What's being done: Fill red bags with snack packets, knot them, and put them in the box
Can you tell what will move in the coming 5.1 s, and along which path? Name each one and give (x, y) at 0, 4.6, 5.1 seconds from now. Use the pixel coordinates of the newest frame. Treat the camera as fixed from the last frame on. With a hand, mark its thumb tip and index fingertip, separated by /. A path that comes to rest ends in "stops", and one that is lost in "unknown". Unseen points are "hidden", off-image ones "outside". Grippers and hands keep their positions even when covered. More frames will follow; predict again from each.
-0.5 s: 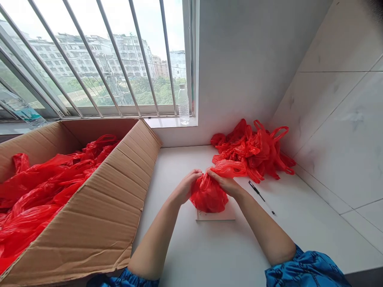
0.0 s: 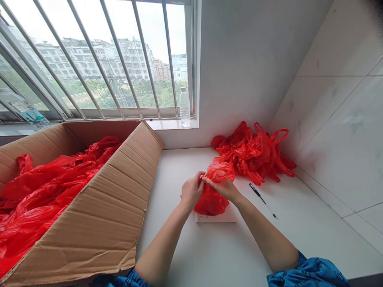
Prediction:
right hand: (205, 178)/(207, 179) (223, 175)/(219, 174) (240, 149)/(242, 150)

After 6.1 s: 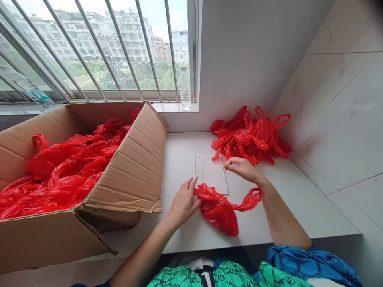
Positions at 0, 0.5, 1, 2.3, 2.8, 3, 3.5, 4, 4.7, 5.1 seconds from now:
knotted red plastic bag: (218, 209) (207, 183) (206, 177) (206, 174) (207, 177) (206, 176) (207, 176) (206, 177) (206, 176) (208, 170)
left hand: (200, 199)/(199, 179) (194, 170)/(194, 170) (198, 169)/(194, 163) (194, 168)/(192, 176) (195, 168)/(192, 176) (195, 168)/(191, 176) (195, 168)/(193, 176) (195, 169)/(193, 176) (195, 167)/(194, 174) (195, 172)/(197, 165)
right hand: (225, 166)/(228, 171) (231, 161)/(225, 156) (215, 181)/(212, 168) (219, 165)/(217, 157) (218, 165)/(219, 157) (216, 167)/(216, 159) (217, 166)/(217, 160) (215, 165)/(215, 159) (212, 172)/(214, 160) (217, 172)/(219, 161)

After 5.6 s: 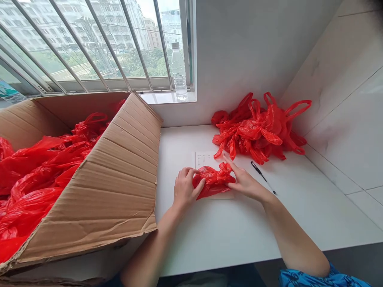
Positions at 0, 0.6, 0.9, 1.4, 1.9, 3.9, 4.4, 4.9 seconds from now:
left hand: (203, 179)/(200, 173) (209, 186)/(206, 169) (209, 186)/(206, 169) (209, 185)/(207, 169) (211, 188)/(206, 168) (63, 122)/(58, 122) unknown
right hand: (229, 183)/(225, 156) (209, 181)/(209, 166) (209, 181)/(209, 166) (209, 181)/(209, 166) (211, 183)/(210, 165) (200, 201)/(195, 204) (201, 197)/(196, 197) (233, 149)/(229, 146)

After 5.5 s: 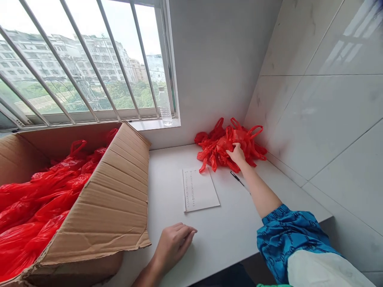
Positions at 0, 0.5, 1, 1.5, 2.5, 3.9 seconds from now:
knotted red plastic bag: (227, 145) (202, 170) (197, 188) (199, 185) (197, 189) (195, 238)
left hand: (192, 232)/(197, 236) (187, 206)/(192, 206) (186, 186)/(188, 183) (192, 183)/(193, 173) (195, 190)/(193, 179) (199, 225)/(189, 226)
right hand: (228, 149)/(233, 144) (217, 169)/(209, 157) (211, 188)/(210, 184) (203, 181)/(201, 170) unknown

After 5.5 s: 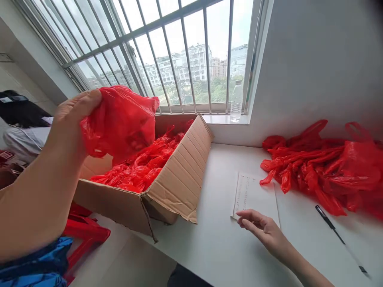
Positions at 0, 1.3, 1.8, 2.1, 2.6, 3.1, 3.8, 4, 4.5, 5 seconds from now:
knotted red plastic bag: (358, 167) (358, 167) (358, 167) (358, 167) (363, 156) (366, 161) (246, 192) (249, 194) (254, 193) (250, 194)
right hand: (244, 220)/(235, 215) (241, 209)/(234, 210) (243, 207)/(236, 203) (297, 177)/(291, 172) (352, 172)/(366, 167) outside (270, 188)/(265, 186) (255, 205)/(252, 186) (275, 187)/(268, 181) (248, 196)/(255, 180)

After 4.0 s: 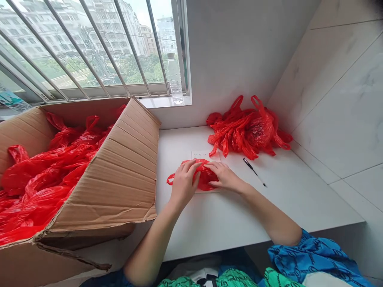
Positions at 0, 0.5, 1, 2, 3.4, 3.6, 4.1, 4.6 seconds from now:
right hand: (209, 183)/(203, 168) (218, 162)/(213, 159) (202, 177)/(205, 161) (202, 177)/(205, 162) (223, 158)/(218, 156) (216, 168)/(209, 161) (218, 166)/(217, 159) (218, 172)/(215, 158)

